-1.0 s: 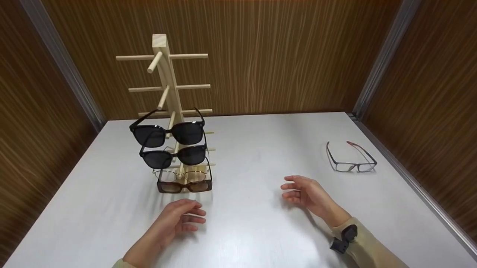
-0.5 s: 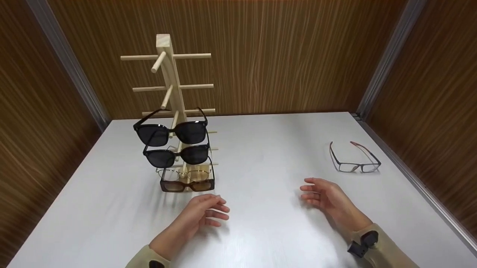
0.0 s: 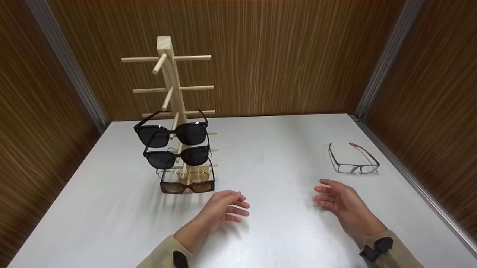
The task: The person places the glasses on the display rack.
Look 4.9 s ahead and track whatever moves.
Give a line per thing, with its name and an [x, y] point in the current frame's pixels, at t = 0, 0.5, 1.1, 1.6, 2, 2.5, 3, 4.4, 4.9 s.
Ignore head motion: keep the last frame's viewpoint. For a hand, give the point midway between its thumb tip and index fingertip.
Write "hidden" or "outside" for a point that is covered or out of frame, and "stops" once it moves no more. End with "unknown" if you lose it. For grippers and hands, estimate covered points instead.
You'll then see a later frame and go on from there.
gray eyeglasses with reddish-orange temples: [359, 166] [359, 166] [359, 166] [359, 166] [359, 166] [359, 166] [358, 166] [347, 169] [342, 171]
left hand: [248, 195] [273, 194] [305, 193] [314, 184] [325, 181] [327, 172] [330, 164] [332, 165] [326, 165]
right hand: [327, 179] [343, 175] [359, 175] [374, 172] [384, 169] [384, 163] [381, 157] [366, 160] [363, 163]

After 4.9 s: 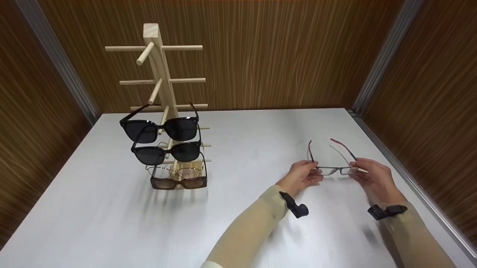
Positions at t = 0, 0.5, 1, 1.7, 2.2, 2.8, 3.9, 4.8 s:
gray eyeglasses with reddish-orange temples: [338, 168] [330, 168] [321, 170] [310, 171] [302, 173] [293, 174] [272, 175] [259, 163]
left hand: [321, 161] [314, 161] [304, 160] [293, 162] [284, 163] [274, 165] [250, 166] [229, 152]
right hand: [359, 159] [352, 161] [344, 164] [335, 165] [327, 165] [318, 165] [300, 164] [290, 147]

